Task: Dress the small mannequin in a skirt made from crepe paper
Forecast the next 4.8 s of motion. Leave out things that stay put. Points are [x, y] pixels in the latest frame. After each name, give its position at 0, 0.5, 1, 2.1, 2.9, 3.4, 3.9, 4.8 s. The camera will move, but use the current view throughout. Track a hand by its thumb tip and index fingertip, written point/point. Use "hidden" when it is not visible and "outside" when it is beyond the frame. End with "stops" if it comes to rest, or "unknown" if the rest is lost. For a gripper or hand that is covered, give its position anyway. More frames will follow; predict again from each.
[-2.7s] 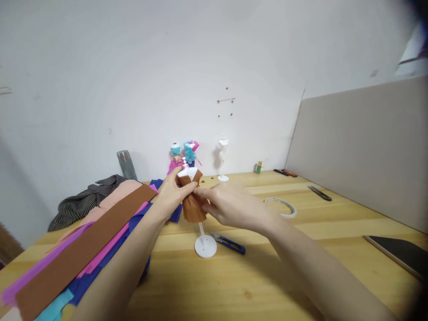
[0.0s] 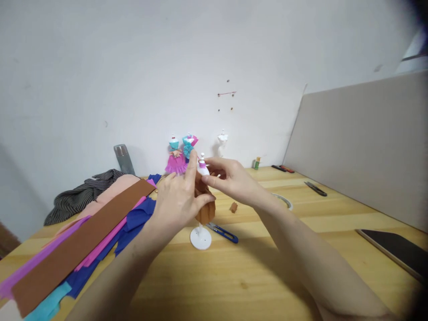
small white mannequin with brown skirt: [205, 206] [211, 195] [206, 192] [193, 190] [194, 192] [194, 192] [193, 194] [194, 196]
small brown crepe paper piece: [201, 184] [208, 170] [209, 166] [197, 175] stops
left hand: [208, 192]/[195, 154] [183, 176]/[183, 171] [173, 172]/[174, 172] [175, 188]/[177, 188] [164, 201]/[164, 202] [162, 199]/[168, 197] unknown
right hand: [204, 177]/[196, 173] [214, 164]/[204, 160] [216, 160]/[208, 155] [205, 168]/[198, 161] [206, 169]/[198, 162] [205, 168]/[198, 161] [205, 169]/[198, 162] [201, 167]/[195, 159]

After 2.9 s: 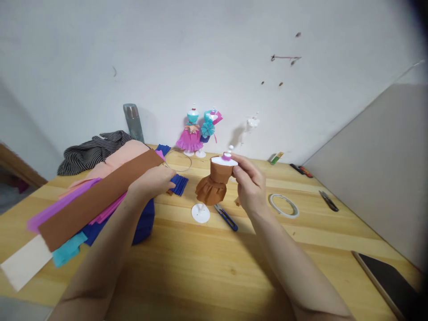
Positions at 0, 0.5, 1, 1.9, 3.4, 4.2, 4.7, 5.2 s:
small white mannequin with brown skirt: [212, 189] [212, 190] [211, 193] [212, 195] [186, 170] [175, 173] stops
small brown crepe paper piece: [221, 172] [220, 173] [219, 174] [218, 173] [178, 146] [169, 149] stops
right hand: [233, 167]/[224, 156] [233, 167]/[226, 155] [232, 167]/[225, 157] [229, 168]/[223, 152] [215, 180]/[211, 180] [212, 187]/[208, 189] [210, 191]/[205, 195] [209, 194]/[205, 198]

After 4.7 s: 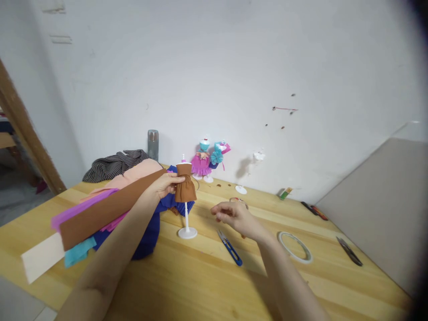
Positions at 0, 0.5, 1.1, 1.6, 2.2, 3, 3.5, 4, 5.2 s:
small white mannequin with brown skirt: [185, 192] [186, 192] [187, 193] [190, 196] [213, 212] [211, 213] [212, 215] [213, 219] [208, 200]
small brown crepe paper piece: [184, 170] [185, 171] [187, 171] [192, 173] [220, 192] [216, 188] [217, 189] [218, 191] [214, 185]
left hand: [186, 179]/[187, 177] [186, 180]/[188, 178] [188, 181]/[189, 179] [194, 183]/[195, 181] [222, 205]/[221, 198] [219, 199]/[220, 197] [217, 191]/[219, 201] [219, 194]/[217, 206] [208, 185]/[211, 174]
right hand: [216, 214]/[212, 218] [215, 217]/[211, 220] [214, 218]/[211, 222] [215, 217]/[210, 219] [230, 195]/[223, 188] [221, 198]/[219, 198] [221, 199]/[221, 201] [224, 193]/[223, 205] [225, 196]/[227, 175]

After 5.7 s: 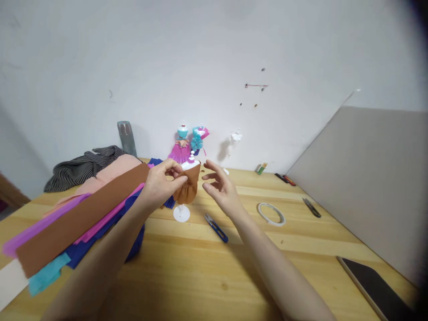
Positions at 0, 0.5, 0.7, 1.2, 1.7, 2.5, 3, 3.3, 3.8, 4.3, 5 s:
small white mannequin with brown skirt: [187, 192] [188, 196] [187, 198] [189, 192] [195, 196] [196, 204] [195, 206] [199, 193] [202, 191] [202, 191] [205, 182]
small brown crepe paper piece: [192, 174] [194, 177] [192, 180] [183, 192] [187, 203] [190, 204] [176, 176] [167, 158] [166, 158] [170, 166] [178, 180]
left hand: [184, 177]/[179, 176] [184, 176]/[180, 176] [180, 177]/[182, 175] [184, 180]/[177, 188] [187, 184]/[184, 194] [187, 201]/[192, 203] [180, 188]/[189, 166] [173, 170]/[177, 165] [172, 164]/[174, 159] [177, 165]/[178, 162] [190, 181]/[188, 172]
right hand: [203, 182]/[205, 161] [201, 186]/[203, 161] [205, 184]/[205, 159] [198, 188]/[200, 162] [193, 190]/[195, 176] [202, 192]/[195, 171] [202, 191]/[194, 170] [202, 183]/[203, 163] [201, 182]/[206, 173] [201, 181]/[201, 174] [191, 195]/[200, 187]

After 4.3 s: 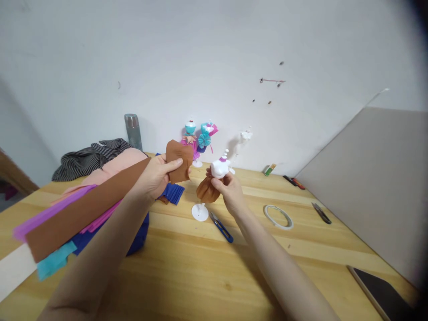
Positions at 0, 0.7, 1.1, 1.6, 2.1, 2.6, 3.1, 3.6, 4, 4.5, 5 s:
small brown crepe paper piece: [179, 160] [189, 176] [201, 217] [204, 238] [206, 241] [208, 239] [208, 239] [207, 243] [209, 241] [208, 240] [204, 245]
left hand: [187, 160]/[187, 157] [205, 177]/[201, 167] [192, 211]/[192, 210] [195, 231]/[194, 225] [195, 232]/[192, 230] [195, 230]/[195, 231] [195, 233]/[198, 229] [194, 232]/[196, 229] [196, 234]/[198, 233] [196, 234]/[196, 234] unknown
right hand: [210, 178]/[209, 171] [201, 192]/[210, 184] [218, 233]/[223, 231] [220, 249]/[223, 250] [222, 243]/[225, 245] [229, 240]/[230, 250] [229, 240]/[228, 246] [227, 242]/[232, 251] [228, 239]/[231, 248] [227, 241]/[231, 248] [224, 243]/[223, 247]

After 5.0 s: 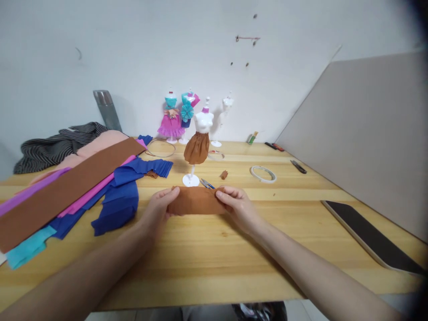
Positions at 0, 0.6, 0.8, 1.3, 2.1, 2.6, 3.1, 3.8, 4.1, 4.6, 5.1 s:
small brown crepe paper piece: [196, 201] [193, 199] [190, 196] [192, 193] [195, 193] [199, 193] [195, 196] [190, 187] [190, 190] [192, 195] [186, 191]
right hand: [214, 193]/[214, 199] [211, 194]/[213, 192] [203, 186]/[207, 184] [207, 181]/[205, 184] [205, 188]/[207, 183] [207, 185]/[205, 180] [204, 190]/[203, 187] [201, 196]/[197, 189] [201, 194]/[201, 193] [208, 187]/[204, 188] [201, 194]/[207, 167]

